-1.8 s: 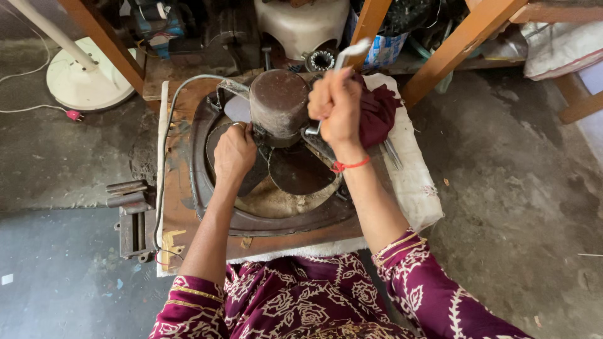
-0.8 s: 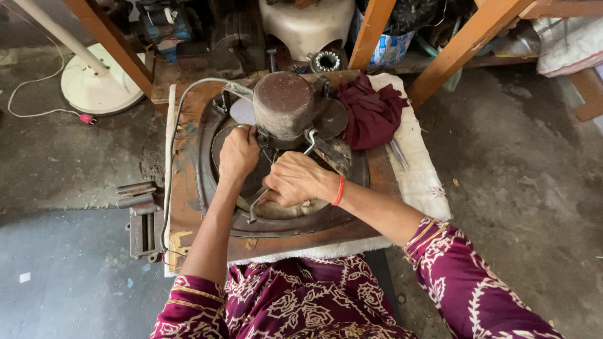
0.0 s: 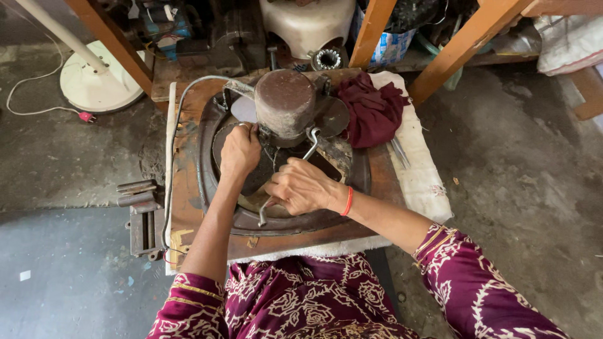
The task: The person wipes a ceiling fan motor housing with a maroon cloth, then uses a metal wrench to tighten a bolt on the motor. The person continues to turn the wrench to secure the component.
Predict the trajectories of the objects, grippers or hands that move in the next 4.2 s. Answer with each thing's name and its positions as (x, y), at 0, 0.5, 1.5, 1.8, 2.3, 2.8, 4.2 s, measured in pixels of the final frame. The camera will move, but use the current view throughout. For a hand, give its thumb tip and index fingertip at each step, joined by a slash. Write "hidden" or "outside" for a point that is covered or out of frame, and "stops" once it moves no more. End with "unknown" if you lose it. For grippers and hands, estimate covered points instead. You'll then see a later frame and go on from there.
metal offset ring wrench: (287, 176) (301, 167) (357, 108) (357, 113) (349, 81) (270, 200) (357, 92)
right hand: (269, 203)/(271, 192) (291, 170)/(291, 174) (381, 86)/(370, 91) (382, 96)/(370, 99) (365, 56)/(349, 78) (254, 209)/(263, 208) (381, 66)/(363, 76)

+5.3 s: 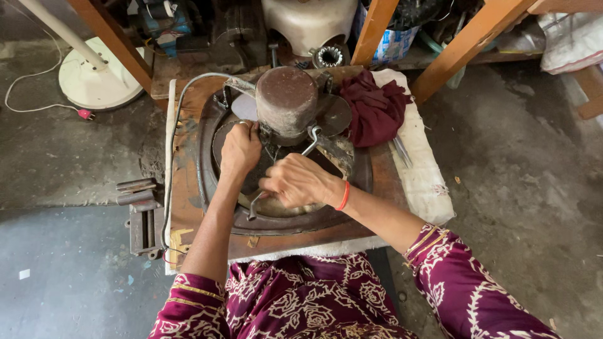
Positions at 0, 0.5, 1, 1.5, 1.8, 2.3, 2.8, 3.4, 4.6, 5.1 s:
metal offset ring wrench: (283, 173) (290, 181) (376, 103) (364, 103) (361, 106) (361, 106) (376, 89) (313, 112) (262, 143) (263, 142)
left hand: (255, 124)/(254, 127) (254, 124)/(255, 128) (256, 123)/(255, 128) (256, 124)/(254, 129) (255, 123)/(255, 128) (254, 123)/(254, 128) (252, 123)/(252, 127) (243, 116)/(246, 125) (225, 107)/(250, 127) (228, 106)/(252, 130)
right hand: (279, 186)/(275, 187) (269, 201)/(279, 198) (407, 79)/(391, 86) (392, 82)/(380, 85) (388, 85)/(376, 89) (390, 84)/(376, 89) (397, 68)/(376, 86) (309, 107)/(303, 105) (312, 125)/(323, 131) (312, 133)/(322, 132)

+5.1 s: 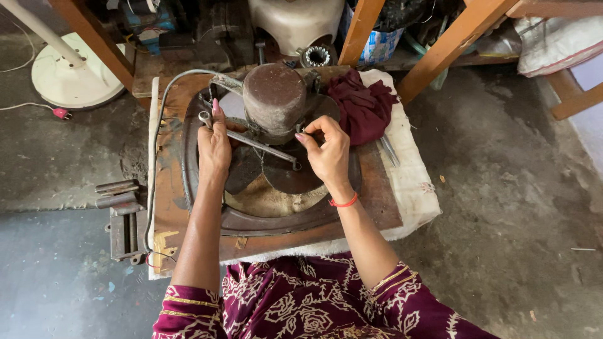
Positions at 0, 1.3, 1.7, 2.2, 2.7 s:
small metal bolt: (301, 131) hidden hidden (399, 169) hidden
left hand: (215, 106)/(240, 131) (218, 107)/(240, 130) (219, 108)/(240, 129) (216, 108)/(237, 127) (207, 113)/(227, 139)
right hand: (301, 132)/(311, 131) (398, 160)/(401, 157) (397, 172)/(399, 165) (398, 173)/(402, 162) (342, 134)/(344, 123)

